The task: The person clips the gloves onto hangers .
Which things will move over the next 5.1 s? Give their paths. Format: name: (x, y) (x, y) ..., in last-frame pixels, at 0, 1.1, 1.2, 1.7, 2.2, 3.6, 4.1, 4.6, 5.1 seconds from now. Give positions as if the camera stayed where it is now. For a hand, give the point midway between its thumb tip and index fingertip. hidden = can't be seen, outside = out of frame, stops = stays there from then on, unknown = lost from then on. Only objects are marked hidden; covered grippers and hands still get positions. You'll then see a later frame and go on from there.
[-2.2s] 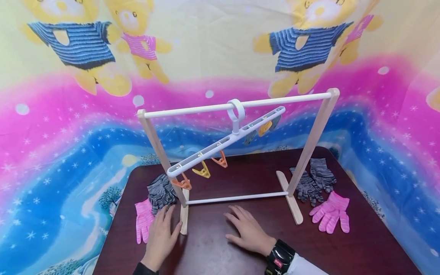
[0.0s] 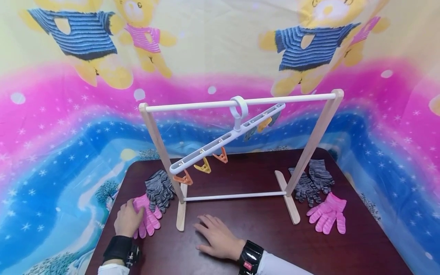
pink knit glove: (147, 215) (146, 215) (146, 215) (143, 218) (137, 216) (162, 209) (176, 206) (182, 205) (184, 203)
left hand: (138, 205) (136, 208) (135, 208) (133, 206) (129, 202) (158, 198) (169, 197) (175, 195) (178, 195)
right hand: (196, 237) (198, 239) (198, 238) (199, 236) (200, 234) (210, 217) (213, 211) (210, 204) (200, 200)

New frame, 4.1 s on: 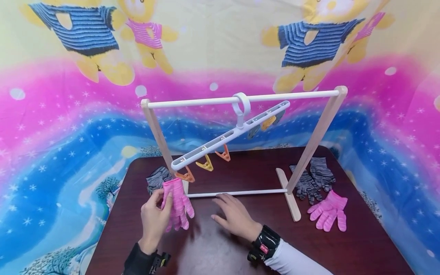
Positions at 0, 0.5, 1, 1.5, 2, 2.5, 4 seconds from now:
pink knit glove: (178, 202) (184, 201) (186, 199) (186, 198) (185, 199) (186, 202) (190, 206)
left hand: (170, 194) (177, 192) (179, 192) (180, 192) (181, 193) (180, 193) (184, 195)
right hand: (214, 208) (211, 201) (202, 197) (196, 189) (192, 182) (188, 176) (177, 175)

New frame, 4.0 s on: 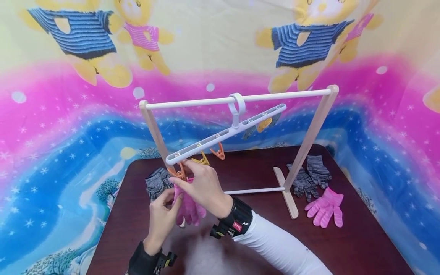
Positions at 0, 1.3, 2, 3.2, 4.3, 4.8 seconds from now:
pink knit glove: (189, 205) (187, 203) (187, 202) (186, 197) stops
left hand: (183, 194) (179, 192) (180, 192) (177, 188) stops

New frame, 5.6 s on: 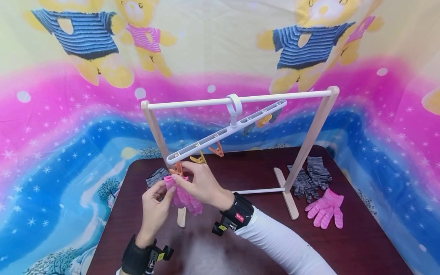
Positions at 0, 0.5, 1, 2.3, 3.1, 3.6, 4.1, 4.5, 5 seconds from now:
pink knit glove: (185, 196) (185, 195) (183, 194) (185, 185) (197, 193) stops
left hand: (177, 185) (177, 185) (176, 184) (175, 183) (175, 188) (177, 193) (179, 196) (183, 202) (189, 205)
right hand: (174, 175) (175, 175) (177, 175) (184, 177) (195, 179) (208, 181) (219, 188) (225, 193) (231, 198)

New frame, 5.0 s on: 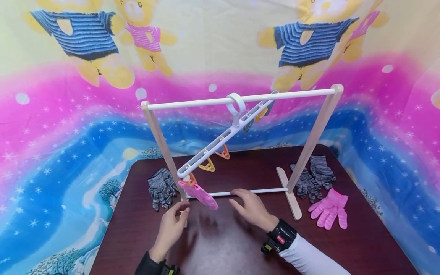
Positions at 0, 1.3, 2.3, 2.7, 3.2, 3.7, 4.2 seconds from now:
left hand: (191, 206) (208, 215) (224, 219) (233, 221) (238, 223) (246, 226) (249, 227)
right hand: (232, 198) (252, 202) (272, 200) (281, 200) (297, 201) (307, 203) (320, 202)

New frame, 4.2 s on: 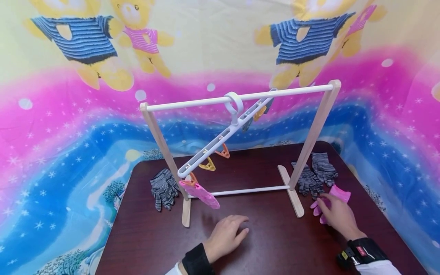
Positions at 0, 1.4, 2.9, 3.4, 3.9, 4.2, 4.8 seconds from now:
pink knit glove: (336, 199) (334, 204) (335, 205) (333, 200) (329, 189) (325, 185) (305, 186)
left hand: (251, 225) (259, 230) (259, 229) (262, 226) (265, 224) (266, 223) (260, 212)
right hand: (322, 199) (350, 194) (355, 196) (350, 185) (344, 176) (339, 173) (318, 174)

